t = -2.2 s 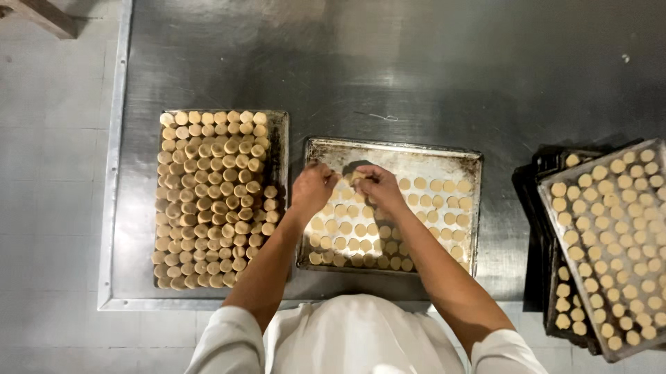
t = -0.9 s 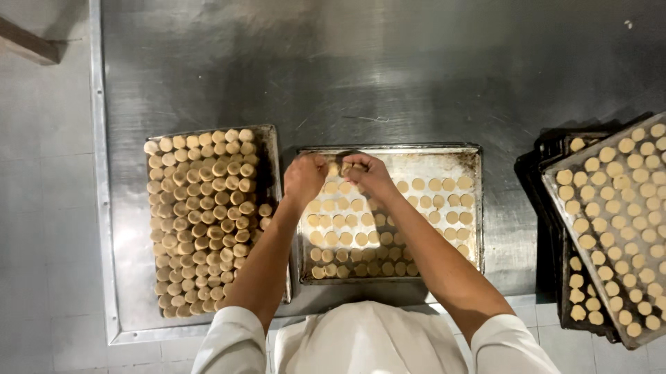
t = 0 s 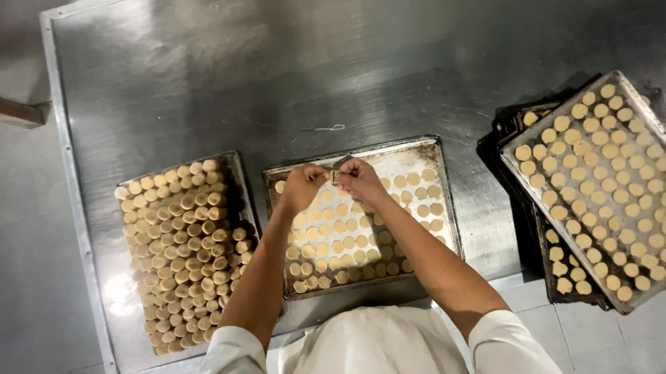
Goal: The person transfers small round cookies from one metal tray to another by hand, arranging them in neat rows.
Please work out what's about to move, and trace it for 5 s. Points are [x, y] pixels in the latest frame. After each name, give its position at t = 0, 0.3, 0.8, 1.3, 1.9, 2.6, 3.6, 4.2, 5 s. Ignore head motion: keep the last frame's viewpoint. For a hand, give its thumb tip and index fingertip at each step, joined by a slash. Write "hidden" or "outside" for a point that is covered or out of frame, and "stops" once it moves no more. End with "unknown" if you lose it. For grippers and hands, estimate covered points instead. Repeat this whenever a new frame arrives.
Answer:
small stack of round cookies: [335, 177] [345, 173] [359, 167] [387, 165] [400, 162] [407, 160] [424, 155] hidden hidden
left hand: [325, 175]/[323, 174] [337, 173]/[334, 173] [355, 167]/[353, 167] [361, 161]/[356, 161] [393, 160]/[391, 160] [380, 158]/[374, 161] [417, 151]/[414, 151] [403, 153]/[395, 156] [274, 249]/[260, 242]
right hand: [337, 177]/[342, 171] [348, 177]/[352, 174] [362, 170]/[365, 169] [382, 166]/[385, 161] [404, 162]/[400, 154] [408, 159]/[408, 154] [431, 161]/[430, 151] [443, 182]/[444, 182] [443, 241]/[444, 238]

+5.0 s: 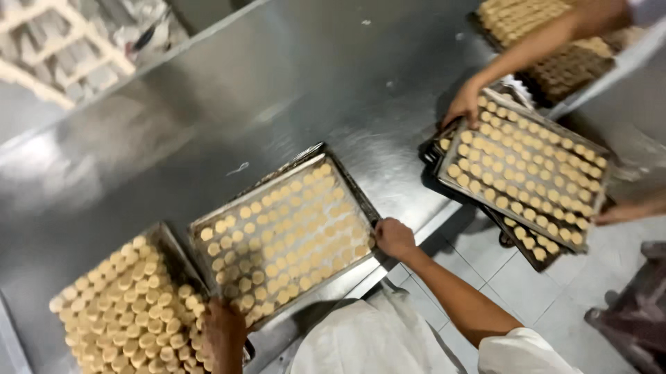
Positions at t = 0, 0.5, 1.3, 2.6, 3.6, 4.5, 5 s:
silver baking tray with rows of cookies: [283, 237] [284, 248] [416, 216] [473, 127] stops
small stack of round cookies: hidden hidden hidden [393, 216] hidden [395, 243] [384, 242]
left hand: [233, 302]/[218, 301] [205, 276]/[204, 287] [322, 185]/[317, 195] [355, 224]/[353, 219] [327, 246]/[332, 242] [360, 255]/[359, 254] [383, 248]/[381, 247]
right hand: [378, 233]/[378, 231] [379, 247]/[376, 246] [466, 287]/[471, 288] [392, 223]/[392, 210] [386, 254]/[383, 246] [398, 249]/[395, 239] [389, 249]/[390, 239]

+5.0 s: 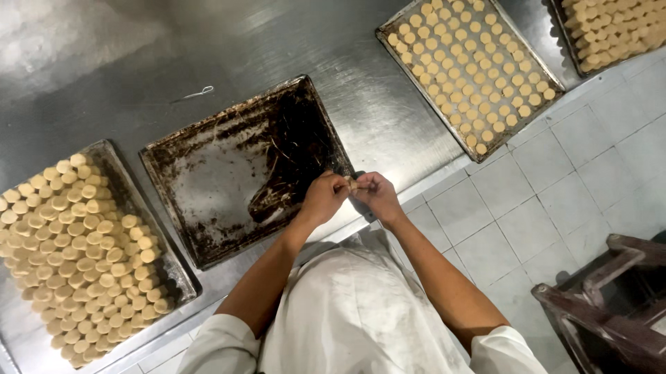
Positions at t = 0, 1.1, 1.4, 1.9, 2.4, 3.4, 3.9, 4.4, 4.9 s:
small stack of round cookies: [352, 184] [334, 200] [326, 206] hidden hidden hidden hidden hidden hidden
small stack of round cookies: hidden hidden hidden hidden hidden [130, 210] [131, 228] [129, 223] [127, 217]
left hand: [349, 189]/[347, 188] [317, 200]/[315, 201] [311, 206]/[309, 204] [279, 220]/[271, 223] [236, 261]/[235, 262] [100, 372]/[100, 368] [82, 361]/[79, 359] [88, 356]/[84, 355] [92, 335]/[92, 332]
right hand: [355, 191]/[358, 182] [336, 199]/[336, 202] [329, 206]/[327, 207] [299, 220]/[294, 212] outside [136, 221]/[125, 213] [137, 231]/[130, 228] [141, 207]/[141, 205] [119, 226]/[124, 214]

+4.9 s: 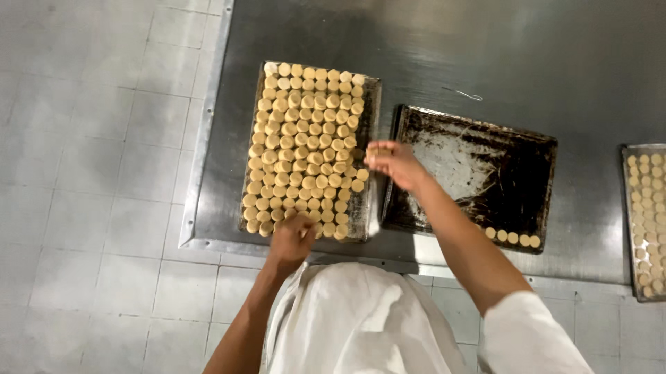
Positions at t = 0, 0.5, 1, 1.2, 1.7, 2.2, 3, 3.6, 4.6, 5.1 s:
small stack of round cookies: [375, 155] [393, 205] [410, 215] [410, 219] [422, 223] [431, 226] [460, 232] [477, 232] [425, 216] [414, 205]
left hand: [315, 226]/[313, 224] [382, 205]/[382, 201] [399, 218]/[393, 214] [405, 220]/[403, 215] [400, 215]/[395, 214] [414, 222]/[410, 220] [440, 221]/[430, 220] [447, 224]/[439, 223] [389, 198]/[389, 198] [409, 202]/[406, 201]
right hand: [368, 157]/[369, 150] [396, 208]/[394, 196] [410, 220]/[408, 209] [410, 224]/[408, 214] [417, 225]/[417, 217] [423, 230]/[422, 219] [453, 233]/[451, 223] [473, 232]/[472, 223] [429, 212]/[429, 214] [416, 203]/[415, 205]

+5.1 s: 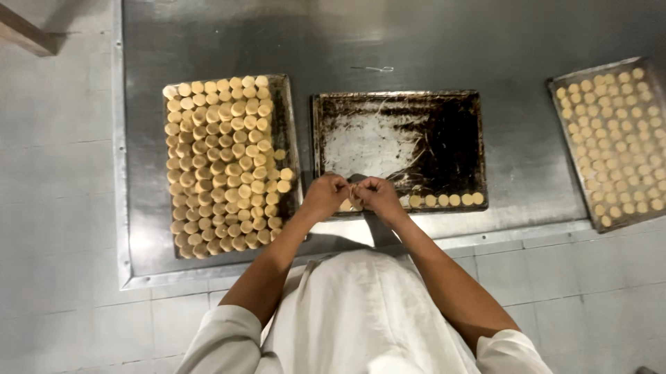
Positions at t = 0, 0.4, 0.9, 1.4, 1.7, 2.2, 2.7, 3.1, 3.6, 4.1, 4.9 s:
small stack of round cookies: [354, 191] [354, 188] [369, 180] [400, 186] [400, 187] [412, 187] [423, 192] [431, 192] [437, 190] [454, 189] [475, 186]
left hand: [347, 190]/[345, 189] [349, 186]/[347, 186] [362, 183]/[358, 181] [373, 176]/[370, 176] [376, 179]/[372, 179] [406, 184]/[402, 183] [415, 187]/[412, 187] [410, 187]/[405, 187] [435, 187]/[428, 186] [456, 186]/[452, 186] [474, 179]/[470, 179]
right hand: [357, 188]/[357, 190] [360, 190]/[359, 190] [369, 186]/[367, 174] [391, 185]/[392, 183] [396, 189]/[399, 185] [412, 189]/[410, 180] [424, 193]/[421, 185] [430, 193]/[428, 186] [437, 193]/[436, 185] [454, 194]/[452, 186] [474, 190]/[475, 190]

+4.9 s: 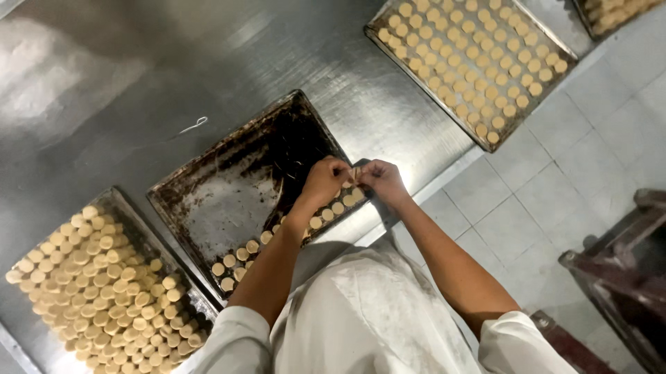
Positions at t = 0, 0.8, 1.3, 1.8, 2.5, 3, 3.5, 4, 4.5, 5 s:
small stack of round cookies: hidden hidden hidden [163, 303] [181, 291] [203, 260] [220, 254] [219, 236] [232, 226] [250, 222]
left hand: [348, 173]/[346, 173] [317, 183]/[309, 190] [274, 252]/[273, 252] [224, 329]/[224, 327] [188, 363]/[187, 361] [178, 301]/[178, 292] [195, 255]/[197, 253] [195, 250]/[192, 252] [210, 241]/[204, 242] [238, 227]/[239, 228]
right hand: [360, 176]/[361, 176] [339, 187]/[337, 182] [321, 194]/[320, 182] [190, 284]/[165, 268] [190, 293]/[174, 283] [201, 258]/[200, 250] [213, 246]/[215, 247] [223, 236]/[224, 234] [236, 226]/[238, 221] [253, 220]/[250, 213]

